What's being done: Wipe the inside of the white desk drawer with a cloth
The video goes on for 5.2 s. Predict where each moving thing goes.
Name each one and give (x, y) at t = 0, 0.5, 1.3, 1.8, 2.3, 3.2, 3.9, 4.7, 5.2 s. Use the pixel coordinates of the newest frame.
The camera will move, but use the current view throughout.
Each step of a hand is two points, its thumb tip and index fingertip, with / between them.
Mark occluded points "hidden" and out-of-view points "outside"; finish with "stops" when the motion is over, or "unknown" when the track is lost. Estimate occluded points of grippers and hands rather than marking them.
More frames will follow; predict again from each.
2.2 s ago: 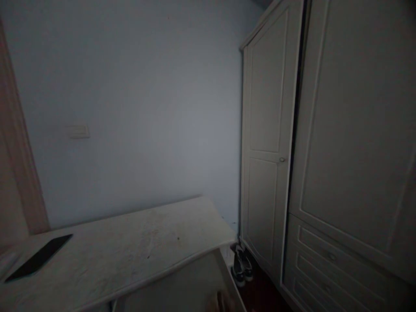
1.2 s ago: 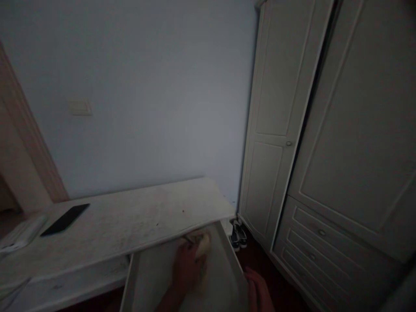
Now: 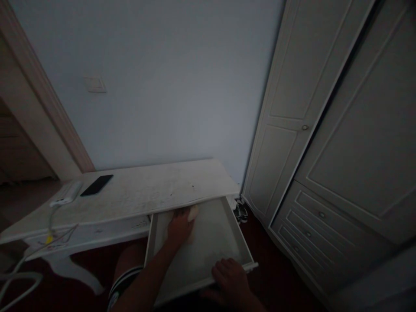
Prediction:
beige patterned cloth: (188, 218) (193, 218) (184, 243) (207, 212) (208, 239) (168, 238) (212, 228) (162, 271) (159, 291)
white desk drawer: (196, 247) (195, 245) (194, 247) (193, 243) (193, 245) (197, 243) (192, 248) (193, 240) (194, 237)
left hand: (191, 220)/(190, 210) (195, 222)/(195, 211) (174, 257)/(184, 238) (209, 217)/(207, 207) (183, 260)/(191, 238) (148, 274)/(151, 264) (150, 278)/(157, 261) (154, 276)/(152, 251) (143, 289)/(152, 267)
right hand: (199, 296)/(215, 277) (200, 291)/(216, 274) (200, 292)/(216, 274) (198, 294)/(215, 275) (201, 265)/(204, 232) (157, 241)/(160, 225) (214, 219)/(212, 212) (152, 257)/(154, 252) outside/(150, 300)

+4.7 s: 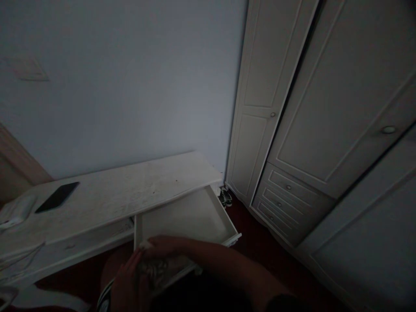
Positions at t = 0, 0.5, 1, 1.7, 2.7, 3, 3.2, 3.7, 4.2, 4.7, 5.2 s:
beige patterned cloth: (153, 267) (152, 285) (177, 269) (205, 250) (220, 196) (233, 226) (235, 223) (223, 203) (241, 232) (219, 200) (191, 203)
white desk drawer: (182, 231) (182, 228) (177, 238) (180, 236) (181, 238) (181, 238) (181, 238) (181, 237) (180, 240) (180, 241) (178, 238)
left hand: (144, 273)/(140, 251) (135, 288)/(141, 266) (147, 290)/(148, 293) (142, 291)/(148, 291) (193, 269)/(193, 268) (193, 269)/(194, 266) (193, 269)/(193, 266) (194, 269)/(195, 265) (203, 263)/(205, 259) (205, 261)/(205, 259) (167, 286)/(169, 268)
right hand: (140, 257)/(142, 251) (160, 308)/(143, 296) unknown

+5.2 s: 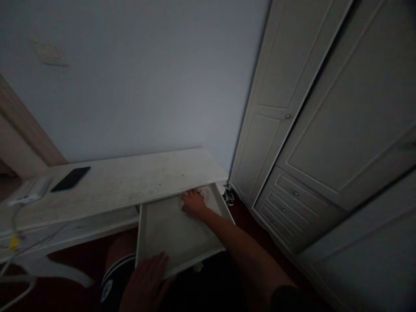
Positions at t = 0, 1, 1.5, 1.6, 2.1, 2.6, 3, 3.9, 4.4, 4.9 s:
beige patterned cloth: (196, 198) (142, 263) (134, 225) (138, 215) (136, 211) (138, 221) (147, 247) (183, 223) (173, 211) (205, 204)
left hand: (168, 275)/(171, 258) (151, 275)/(124, 253) unknown
right hand: (184, 206)/(182, 197) (139, 280)/(135, 256) (131, 232)/(133, 215) (135, 234)/(133, 217) (187, 265)/(181, 237) (195, 270)/(201, 256) (193, 270)/(201, 257) (191, 270)/(201, 257) (191, 271)/(200, 257) (189, 274)/(199, 257)

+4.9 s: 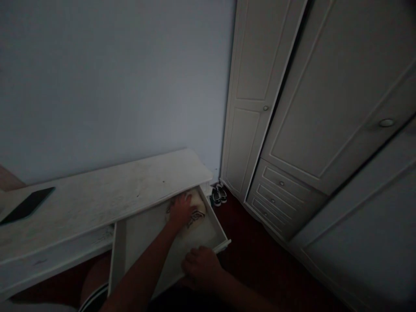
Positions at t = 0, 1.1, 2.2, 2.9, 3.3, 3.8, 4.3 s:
beige patterned cloth: (191, 209) (150, 265) (196, 233) (155, 237) (183, 217) (174, 255) (155, 232)
left hand: (194, 206)/(191, 196) (146, 252)/(156, 237) (199, 237)/(206, 228) (145, 232)/(151, 219) (181, 210)/(182, 200) (169, 261)/(178, 244) (152, 222)/(152, 210)

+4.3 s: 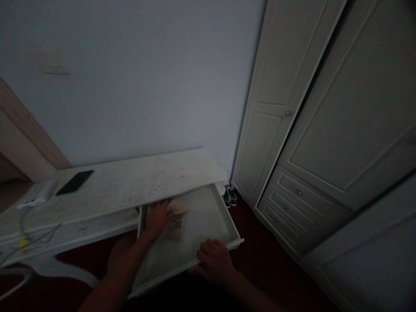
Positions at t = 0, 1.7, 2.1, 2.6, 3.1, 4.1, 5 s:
beige patterned cloth: (172, 221) hidden (161, 233) (196, 230) (200, 219) (159, 235) (226, 215)
white desk drawer: (186, 235) (180, 220) (181, 210) (182, 215) (180, 215) hidden (180, 212)
right hand: (187, 274)/(201, 258) (199, 244)/(211, 230) (195, 224)/(206, 215) (209, 222)/(205, 213) (204, 217)/(205, 203) (136, 251)/(151, 226) (235, 210)/(236, 213)

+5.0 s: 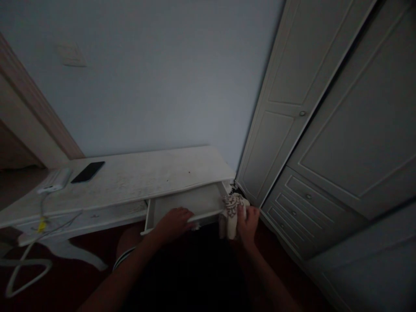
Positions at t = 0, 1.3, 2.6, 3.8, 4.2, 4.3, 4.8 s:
beige patterned cloth: (233, 214) (208, 226) (230, 219) hidden hidden (194, 243) (151, 270)
right hand: (242, 209)/(243, 213) (207, 225)/(212, 218) (228, 222)/(233, 218) unknown

